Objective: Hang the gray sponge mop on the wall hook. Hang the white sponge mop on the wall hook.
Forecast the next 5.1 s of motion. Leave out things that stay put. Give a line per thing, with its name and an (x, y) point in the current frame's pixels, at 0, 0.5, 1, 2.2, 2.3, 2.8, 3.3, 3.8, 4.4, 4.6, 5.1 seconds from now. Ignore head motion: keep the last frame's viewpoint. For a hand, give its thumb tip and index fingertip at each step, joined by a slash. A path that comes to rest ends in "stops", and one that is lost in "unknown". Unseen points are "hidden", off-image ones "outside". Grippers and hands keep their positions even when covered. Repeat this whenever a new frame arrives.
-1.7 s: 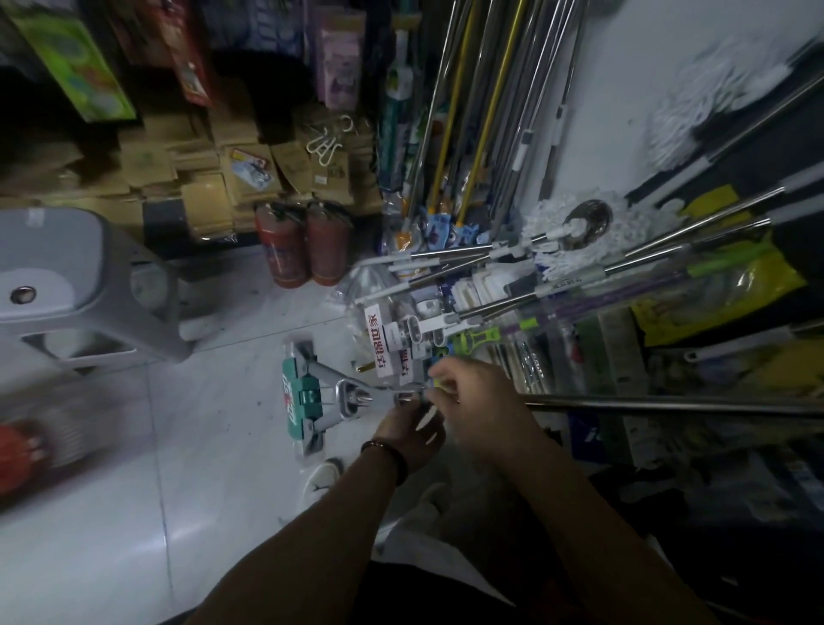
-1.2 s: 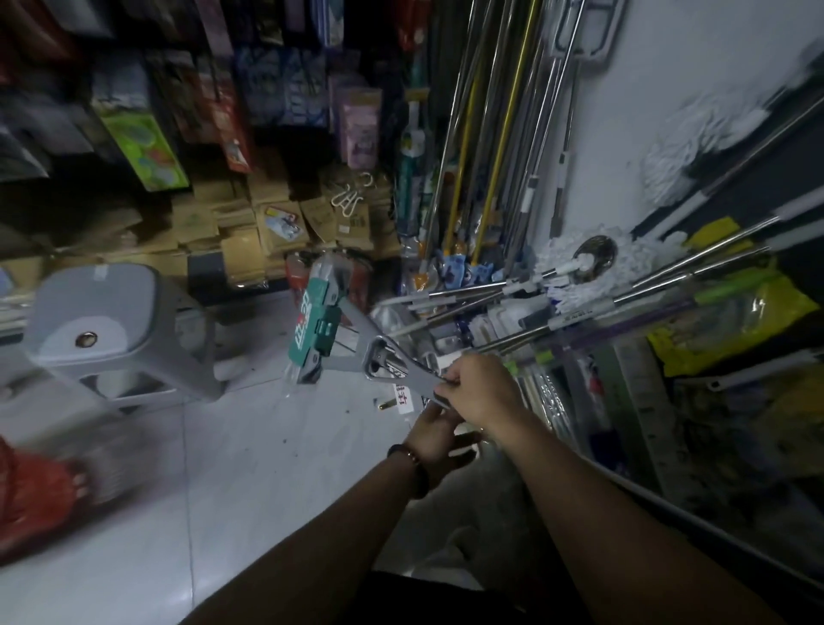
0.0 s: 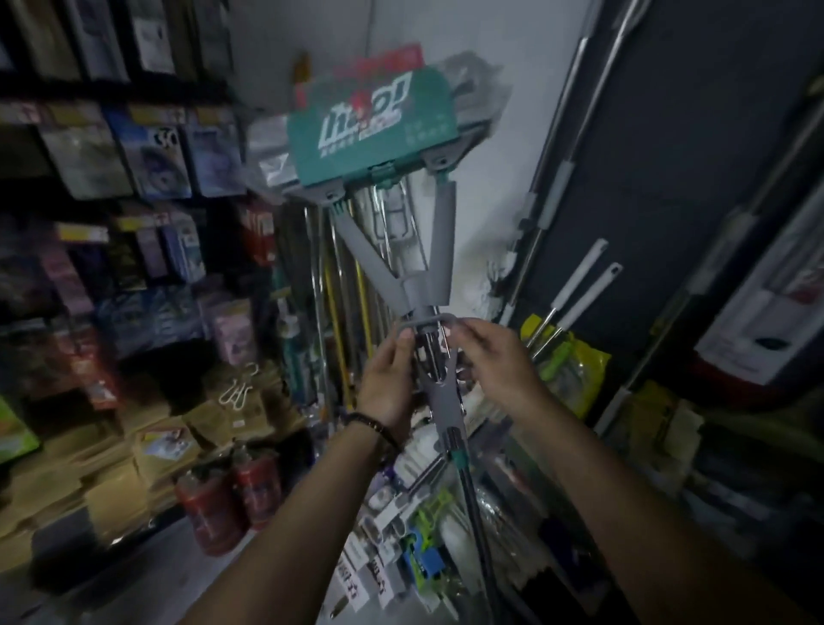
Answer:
gray sponge mop with green label: (435, 367) (588, 212) outside outside outside outside outside (795, 137) hidden hidden hidden
white sponge mop with red lettering: (547, 345) (547, 345) (547, 345) (547, 345) (547, 345) (547, 345) (547, 345) (547, 345) (547, 345) (547, 345) (493, 385)
left hand: (408, 328)/(427, 326) (571, 148)/(611, 167) outside outside outside outside outside (549, 253)/(557, 254) (445, 404)/(445, 410) (442, 415)/(445, 423) (451, 421)/(451, 432)
right hand: (455, 326)/(439, 331) (639, 174)/(607, 182) outside outside outside outside outside (568, 251)/(568, 251) (495, 422)/(495, 428) (486, 412)/(486, 418) (480, 393)/(483, 406)

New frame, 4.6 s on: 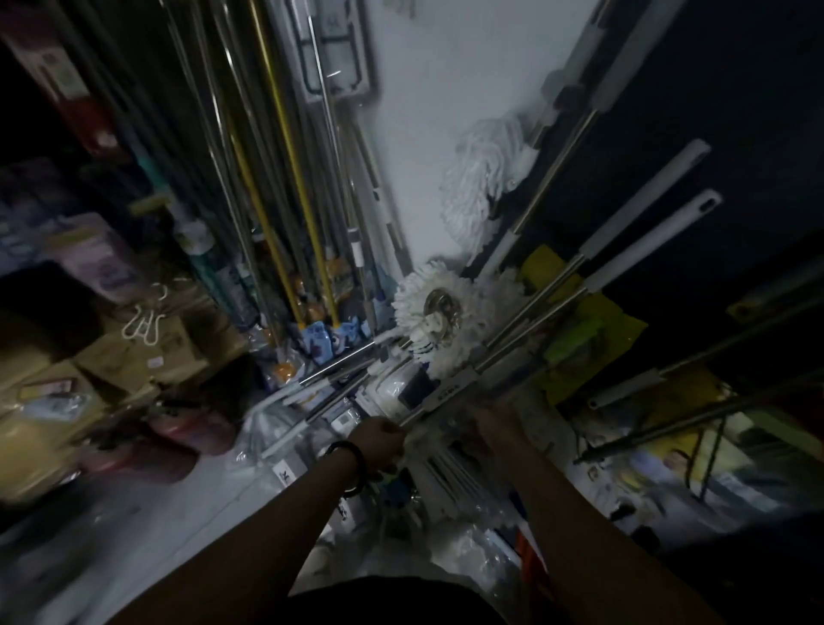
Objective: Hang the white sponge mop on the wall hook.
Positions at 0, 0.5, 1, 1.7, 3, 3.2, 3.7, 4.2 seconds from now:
white sponge mop with red lettering: (470, 374) (483, 358) (472, 359) (376, 451) (153, 598) (179, 561) (140, 590) outside
left hand: (401, 437)/(404, 445) (414, 434)/(414, 442) (397, 458)/(399, 468) (291, 581)/(297, 591) (183, 536)/(220, 525) (189, 529)/(229, 517) (116, 544)/(144, 526) outside/(2, 499)
right hand: (465, 418)/(464, 423) (459, 366)/(461, 383) (418, 378)/(428, 383) (330, 462)/(348, 471) (143, 551)/(173, 534) (203, 529)/(216, 514) (146, 553)/(228, 529) outside/(25, 531)

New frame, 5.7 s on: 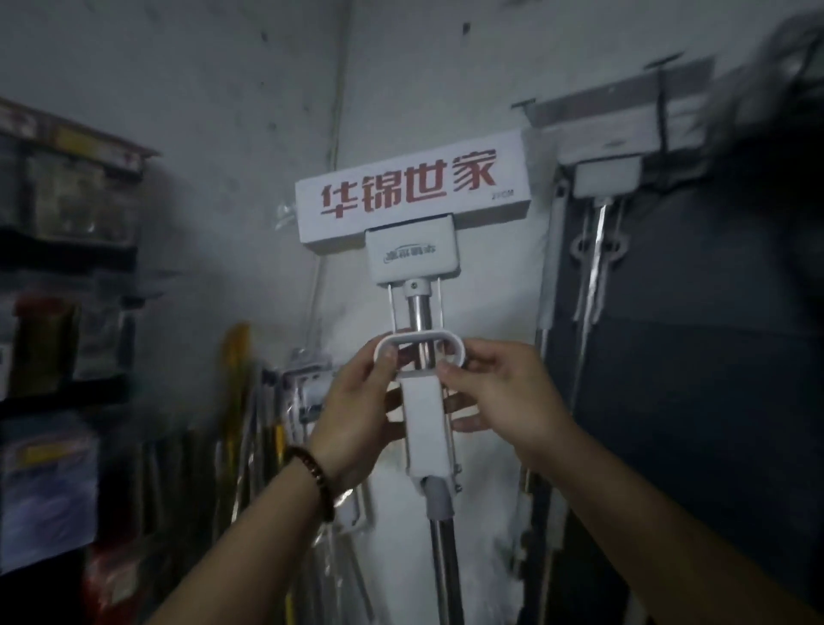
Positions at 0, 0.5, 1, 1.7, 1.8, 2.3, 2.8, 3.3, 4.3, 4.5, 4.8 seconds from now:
white sponge mop with red lettering: (425, 419) (491, 293) (574, 237) (589, 281) (590, 284) (587, 290) outside stops
left hand: (393, 344)/(422, 341) (469, 193)/(497, 191) (533, 133)/(553, 141) (568, 202)/(584, 206) (570, 200)/(584, 206) (566, 215)/(578, 232) (525, 380)/(531, 381) outside outside outside outside
right hand: (439, 365)/(430, 352) (511, 211)/(505, 209) (574, 150)/(569, 151) (597, 221)/(595, 221) (599, 221)/(598, 220) (593, 234)/(598, 233) (552, 379)/(561, 369) outside outside outside outside

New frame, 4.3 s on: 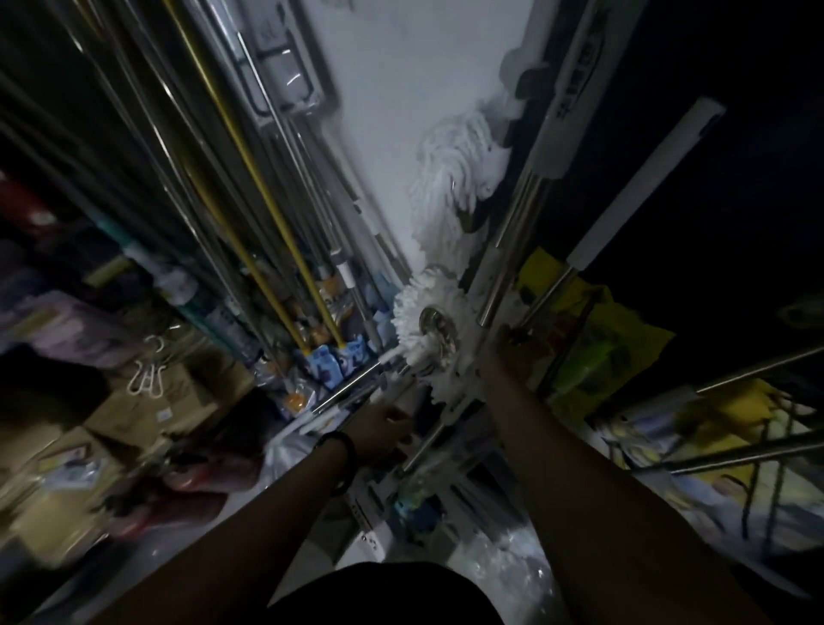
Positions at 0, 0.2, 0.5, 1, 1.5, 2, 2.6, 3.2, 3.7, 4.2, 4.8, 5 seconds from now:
white sponge mop with red lettering: (515, 332) (499, 349) (459, 403) outside outside outside outside outside outside outside hidden hidden
left hand: (409, 420)/(409, 429) (386, 440)/(389, 450) (343, 477)/(347, 485) (241, 605)/(248, 610) outside outside outside (212, 602)/(252, 588) (171, 613)/(178, 560) outside unknown
right hand: (503, 328)/(511, 339) (485, 342)/(495, 352) (431, 412)/(444, 417) (332, 551)/(351, 564) (263, 612)/(300, 603) outside outside outside/(324, 619) (99, 583)/(135, 567) outside unknown

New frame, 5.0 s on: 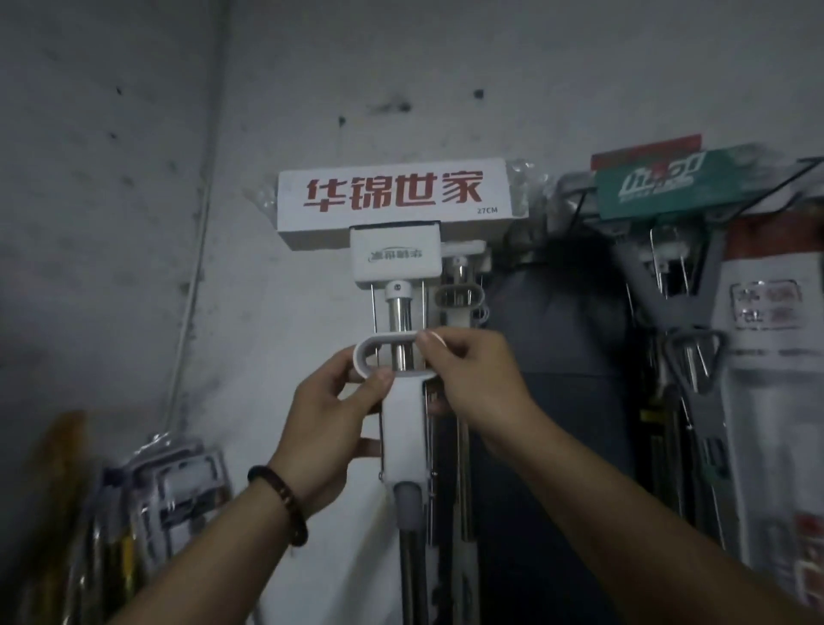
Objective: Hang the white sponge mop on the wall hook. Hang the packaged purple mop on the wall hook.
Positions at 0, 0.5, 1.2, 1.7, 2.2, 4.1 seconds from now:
white sponge mop with red lettering: (404, 425) (443, 320) (446, 340) (450, 344) (448, 365) (448, 365)
left hand: (388, 366)/(393, 343) (438, 260)/(445, 259) (437, 290)/(443, 286) (437, 296)/(441, 294) (433, 433)/(436, 423) outside
right hand: (424, 332)/(409, 347) (459, 237)/(455, 254) (457, 270)/(455, 283) (468, 289)/(467, 300) (461, 407)/(463, 399) outside

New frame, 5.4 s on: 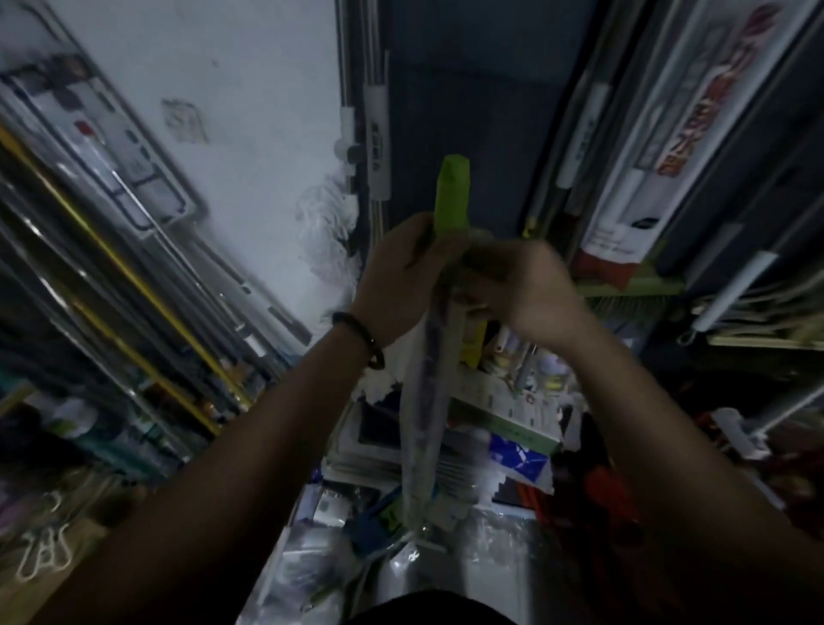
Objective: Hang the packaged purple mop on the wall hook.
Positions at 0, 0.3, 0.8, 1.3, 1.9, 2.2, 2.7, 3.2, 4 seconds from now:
packaged purple mop with green tip: (429, 367) (474, 324) (573, 128) outside outside outside outside outside outside
left hand: (456, 233)/(454, 239) (518, 161)/(521, 171) outside outside outside outside outside outside outside
right hand: (454, 271)/(453, 273) (509, 127)/(533, 172) outside outside outside outside outside outside outside

